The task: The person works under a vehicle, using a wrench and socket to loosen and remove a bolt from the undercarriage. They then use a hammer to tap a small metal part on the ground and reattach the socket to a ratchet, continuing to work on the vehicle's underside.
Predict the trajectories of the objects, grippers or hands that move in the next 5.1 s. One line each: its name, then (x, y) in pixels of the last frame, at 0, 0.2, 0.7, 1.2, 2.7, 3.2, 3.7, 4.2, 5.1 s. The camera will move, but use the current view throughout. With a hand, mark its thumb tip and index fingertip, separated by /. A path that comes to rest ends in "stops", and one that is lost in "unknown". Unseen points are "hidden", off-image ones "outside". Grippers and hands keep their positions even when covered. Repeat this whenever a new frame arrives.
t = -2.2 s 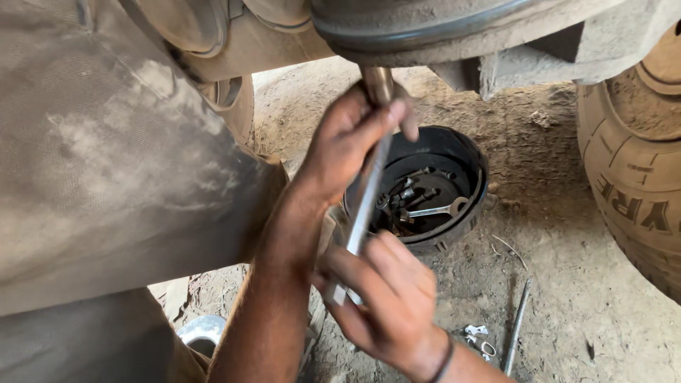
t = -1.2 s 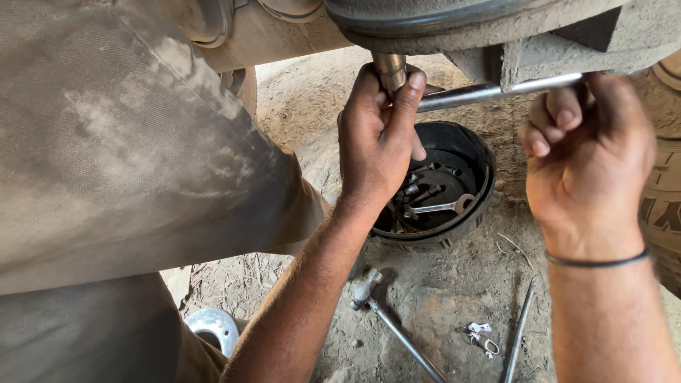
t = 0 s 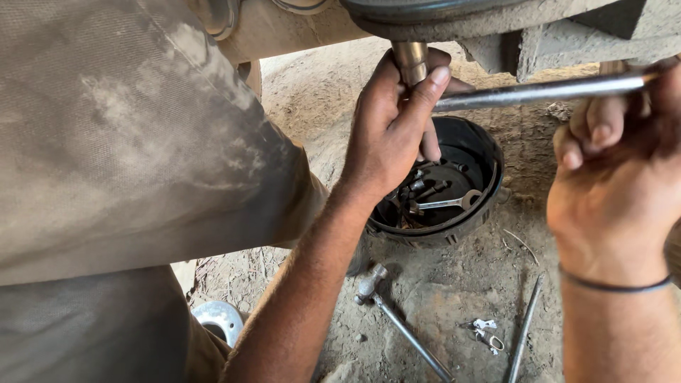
L-shaped steel socket wrench: (527, 94) (495, 85) (450, 80) (356, 150) (463, 88) (438, 110) (427, 161) (322, 173) (416, 96)
left hand: (433, 79)/(441, 72) (431, 72)/(431, 64) (423, 66)/(412, 65) (398, 67)/(413, 70) (419, 76)/(407, 69) (395, 95)/(392, 82) (345, 102)/(360, 117) (359, 112)/(342, 98) (399, 88)/(388, 77)
right hand: (672, 102)/(616, 140) (637, 69)/(607, 111) (593, 27)/(562, 64) (300, 261)/(305, 235) (592, 43)/(555, 73) (594, 82)/(548, 105) (535, 153)/(491, 185) (263, 241)/(270, 243) (497, 60)/(495, 59)

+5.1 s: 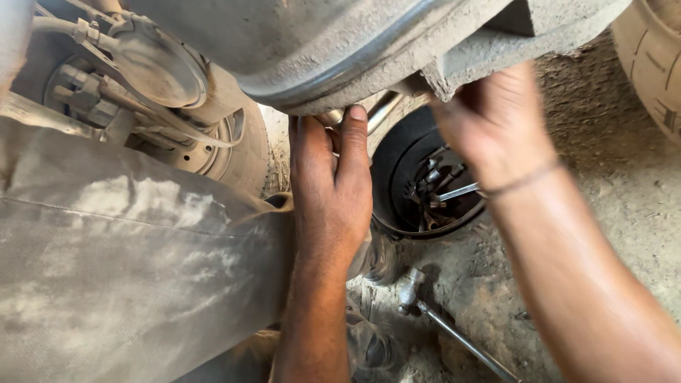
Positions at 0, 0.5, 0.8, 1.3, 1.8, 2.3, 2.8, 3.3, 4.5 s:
L-shaped steel socket wrench: (385, 106) (410, 191) (374, 214) (347, 125) (374, 92) (408, 181) (333, 104) (444, 97) (326, 104)
left hand: (357, 111)/(347, 98) (353, 104)/(340, 120) (360, 109)/(346, 123) (382, 124)/(342, 120) (363, 100)/(362, 100) (356, 98)/(347, 105) (365, 105)/(352, 118) (353, 104)/(346, 108) (363, 108)/(338, 114)
right hand: (465, 35)/(464, 33) (484, 237)/(451, 210) (377, 276)/(368, 227) (284, 184)/(284, 185) (415, 14)/(371, 21) (543, 194)/(521, 247) (328, 151)/(301, 158) (585, 82)/(497, 101) (297, 190)/(286, 192)

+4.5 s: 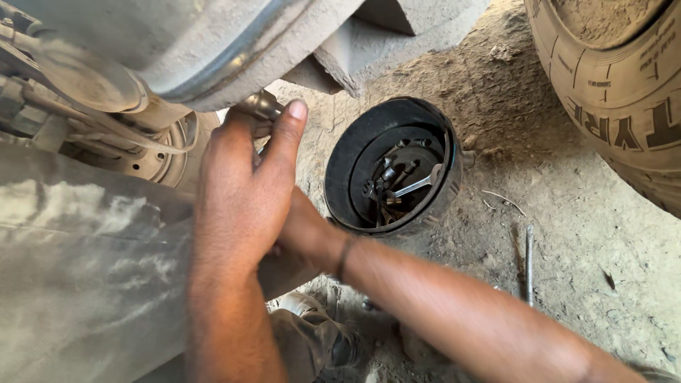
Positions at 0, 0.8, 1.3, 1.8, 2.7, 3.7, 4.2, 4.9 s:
L-shaped steel socket wrench: (266, 106) (382, 99) (292, 196) (277, 108) (317, 201) (377, 96) (327, 194) (467, 185)
left hand: (298, 110)/(278, 117) (287, 119)/(293, 120) (297, 121)/(285, 127) (297, 108)/(299, 101) (300, 115)/(294, 117) (302, 109)/(309, 114) (322, 127)/(323, 130) (326, 104)/(330, 118)
right hand: (244, 195)/(234, 197) (540, 78)/(450, 96) (279, 293)/(271, 280) (299, 92)/(259, 96) (332, 289)/(317, 293) (512, 14)/(452, 40) (334, 202)/(290, 243) (350, 232)/(351, 266)

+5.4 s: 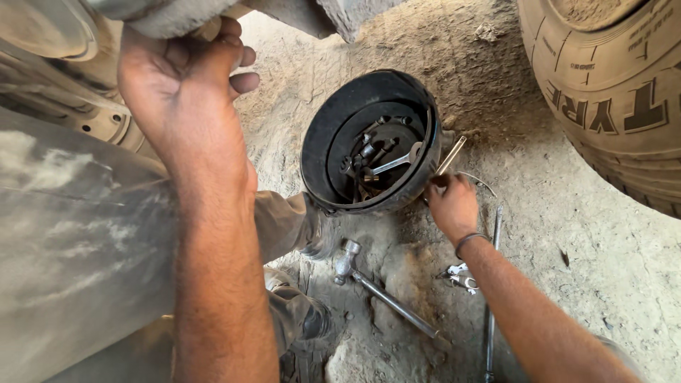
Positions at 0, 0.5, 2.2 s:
left hand: (229, 37)/(202, 11) (188, 42)/(232, 23) (229, 36)/(301, 57)
right hand: (418, 169)/(429, 164) (425, 213)/(437, 185) (422, 222)/(437, 183)

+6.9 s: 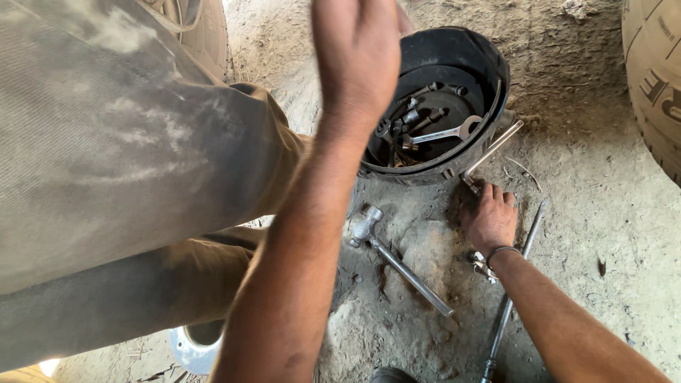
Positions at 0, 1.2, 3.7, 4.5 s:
grey metal rod with brass-tipped fitting: hidden hidden (486, 170) (473, 293)
left hand: outside (400, 136)/(388, 130) unknown
right hand: (456, 199)/(481, 166) (512, 156)/(521, 157) (556, 244)/(542, 215) (551, 326)/(524, 281)

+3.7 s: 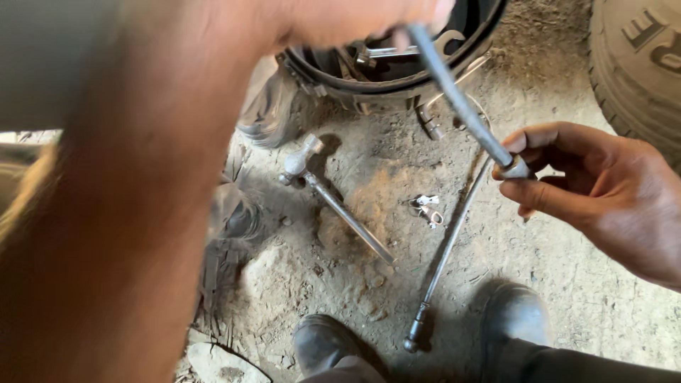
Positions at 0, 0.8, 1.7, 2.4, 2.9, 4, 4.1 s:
grey metal rod with brass-tipped fitting: (460, 101) (427, 243) (441, 257) (446, 257) (459, 256) (416, 259) (417, 260)
right hand: (517, 194)/(507, 161) (496, 275)/(475, 230) (500, 283)/(475, 242) (502, 290)/(478, 246) (503, 281)/(476, 242) (534, 289)/(505, 250) (543, 294)/(510, 256)

